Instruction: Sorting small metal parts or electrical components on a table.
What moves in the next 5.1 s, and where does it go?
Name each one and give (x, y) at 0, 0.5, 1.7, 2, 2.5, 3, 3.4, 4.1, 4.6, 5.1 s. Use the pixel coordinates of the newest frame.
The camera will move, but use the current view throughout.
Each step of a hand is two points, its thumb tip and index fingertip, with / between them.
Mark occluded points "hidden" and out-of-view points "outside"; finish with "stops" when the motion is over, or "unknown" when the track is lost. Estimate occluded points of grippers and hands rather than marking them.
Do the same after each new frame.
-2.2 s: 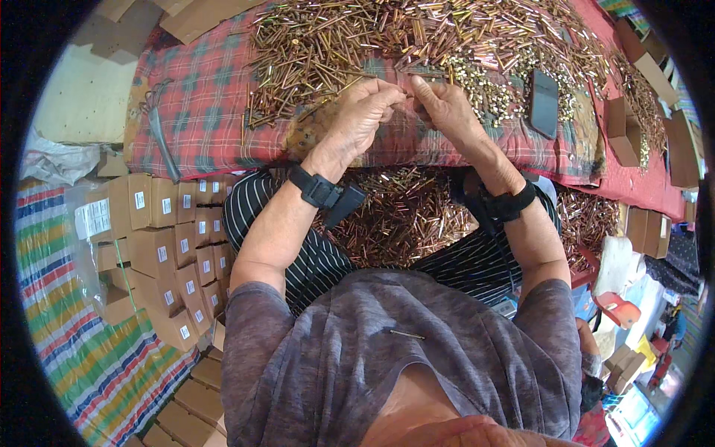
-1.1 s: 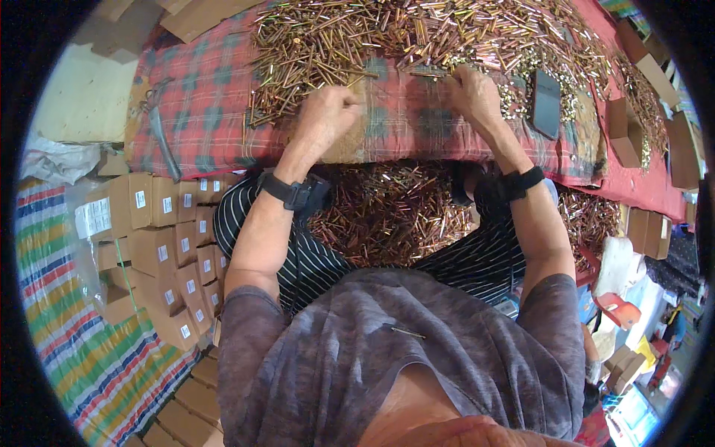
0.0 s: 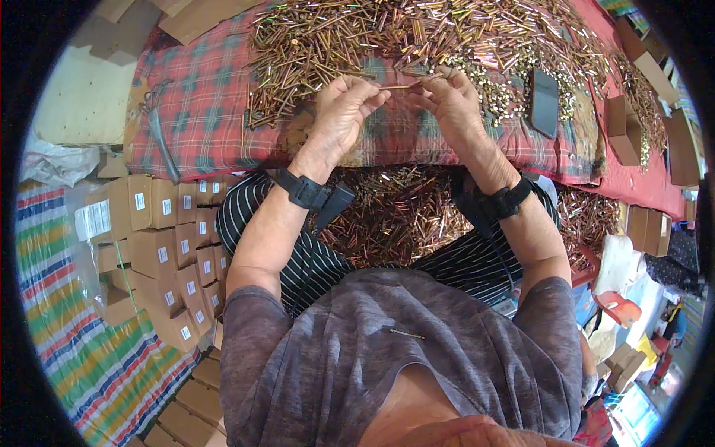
brass-colored bolt: (390, 87) (392, 95) (393, 91) (395, 93) (402, 99) (407, 161) hidden hidden hidden hidden
brass-colored bolt: hidden hidden hidden hidden hidden hidden hidden (389, 70) (394, 76) (396, 88)
left hand: (371, 84)/(368, 86) (387, 99)/(391, 98) (386, 87)/(386, 90) (386, 89)/(388, 90) (393, 95)/(394, 96) (402, 126)/(400, 124) (367, 81)/(371, 76) (374, 60)/(372, 59) (380, 66)/(375, 62) (388, 81)/(393, 81)
right hand: (427, 79)/(431, 71) (407, 94)/(407, 96) (409, 90)/(405, 85) (408, 90)/(407, 88) (406, 85)/(407, 94) (412, 94)/(425, 102) (425, 84)/(420, 75) (427, 93)/(425, 82) (420, 94)/(417, 82) (411, 93)/(408, 82)

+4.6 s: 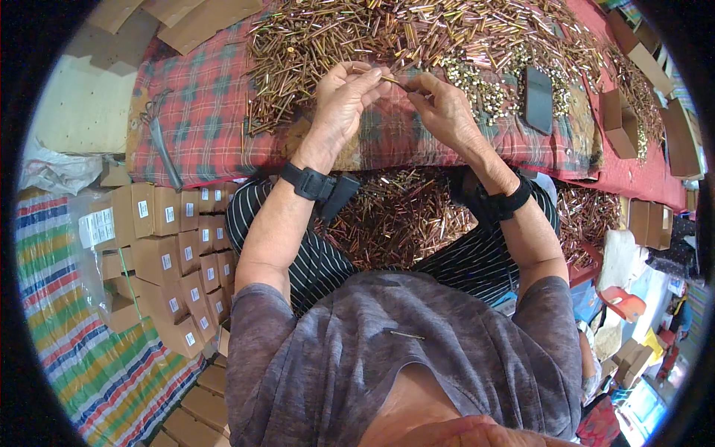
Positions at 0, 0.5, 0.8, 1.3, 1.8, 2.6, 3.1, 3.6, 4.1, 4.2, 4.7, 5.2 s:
brass-colored bolt: (388, 79) (390, 92) (383, 89) (385, 85) (390, 88) (389, 95) (391, 92) (402, 164) hidden hidden hidden hidden
left hand: (374, 71)/(369, 67) (382, 85)/(387, 85) (372, 87)/(379, 85) (379, 87)/(382, 89) (381, 86)/(385, 85) (382, 90)/(381, 90) (385, 91)/(386, 90) (380, 116)/(380, 98) (349, 88)/(352, 79) (350, 93)/(356, 83) (367, 99)/(369, 92) (359, 75)/(353, 74)
right hand: (414, 96)/(411, 85) (406, 96)/(402, 85) (433, 77)/(435, 75) (425, 90)/(428, 86) (403, 90)/(399, 83) (405, 96)/(401, 84) (399, 91)/(405, 95) (424, 74)/(437, 84) (414, 72)/(400, 40) (416, 79)/(403, 50) (411, 100)/(420, 92) (409, 79)/(408, 67)

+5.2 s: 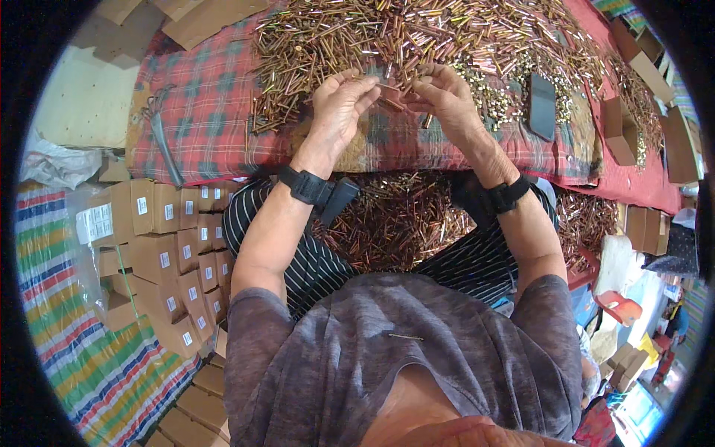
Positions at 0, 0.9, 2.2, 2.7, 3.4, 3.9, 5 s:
brass-colored bolt: (385, 86) (393, 89) (391, 94) (400, 95) (407, 103) (410, 164) hidden
copper-colored metal sleeve: (428, 120) (428, 120) (428, 120) (428, 120) (428, 120) (428, 120) (435, 93)
left hand: (368, 77)/(362, 75) (375, 85)/(379, 84) (382, 92)/(385, 95) (387, 93)/(393, 92) (395, 98)/(398, 98) (407, 141)/(412, 136) (369, 95)/(366, 90)
right hand: (418, 83)/(417, 71) (430, 85)/(430, 82) (450, 86)/(451, 81) (410, 96)/(408, 90) (408, 92)/(414, 104) (430, 82)/(445, 105) (438, 94)/(435, 86)

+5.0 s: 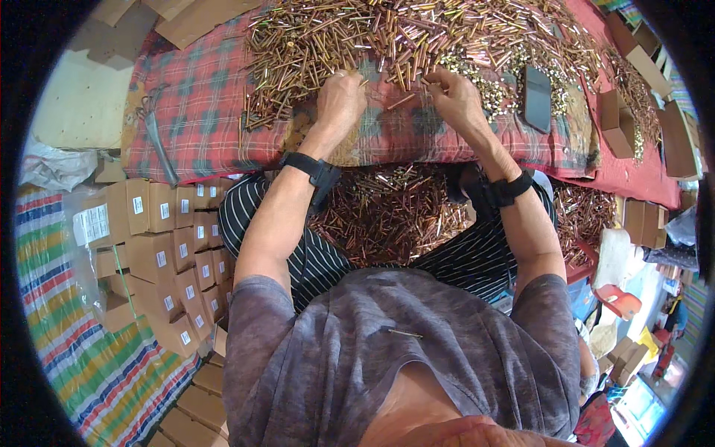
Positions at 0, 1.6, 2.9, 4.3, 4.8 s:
brass-colored bolt: (362, 83) (397, 91) (387, 90) hidden hidden
copper-colored metal sleeve: (428, 85) (401, 91) (385, 91) hidden hidden
left hand: (363, 90)/(360, 85) (390, 99)/(397, 95) (376, 86)/(379, 88) (349, 98)/(347, 92) (347, 94)/(344, 83)
right hand: (432, 87)/(429, 79) (419, 92)/(415, 83) (398, 90)/(395, 84) (413, 101)/(410, 95) (403, 98)/(410, 88)

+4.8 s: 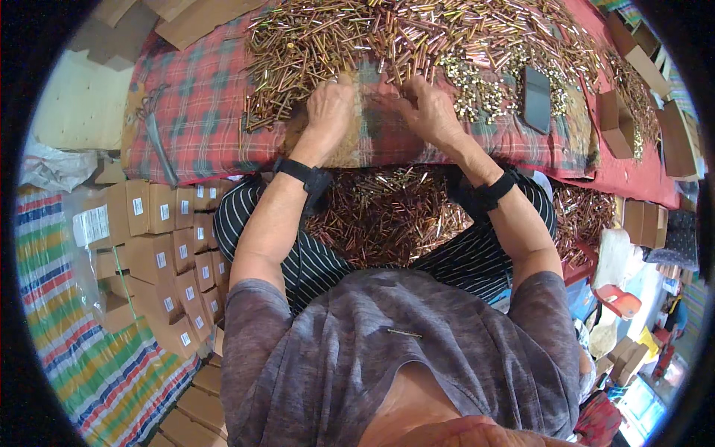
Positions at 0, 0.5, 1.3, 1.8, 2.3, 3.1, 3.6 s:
copper-colored metal sleeve: (403, 94) (410, 83) (418, 81) (391, 95) (382, 93) (392, 94) (385, 98)
left hand: (346, 95)/(344, 84) (370, 79)/(366, 77) (375, 87)/(376, 83) (383, 93)/(387, 97) (375, 91)/(377, 93) (387, 92)/(391, 95) (379, 99)/(379, 100)
right hand: (403, 99)/(409, 89) (414, 81)/(421, 69) (420, 81)/(426, 72) (398, 93)/(398, 95) (450, 95)/(449, 88) (405, 92)/(401, 82) (395, 100)/(394, 91)

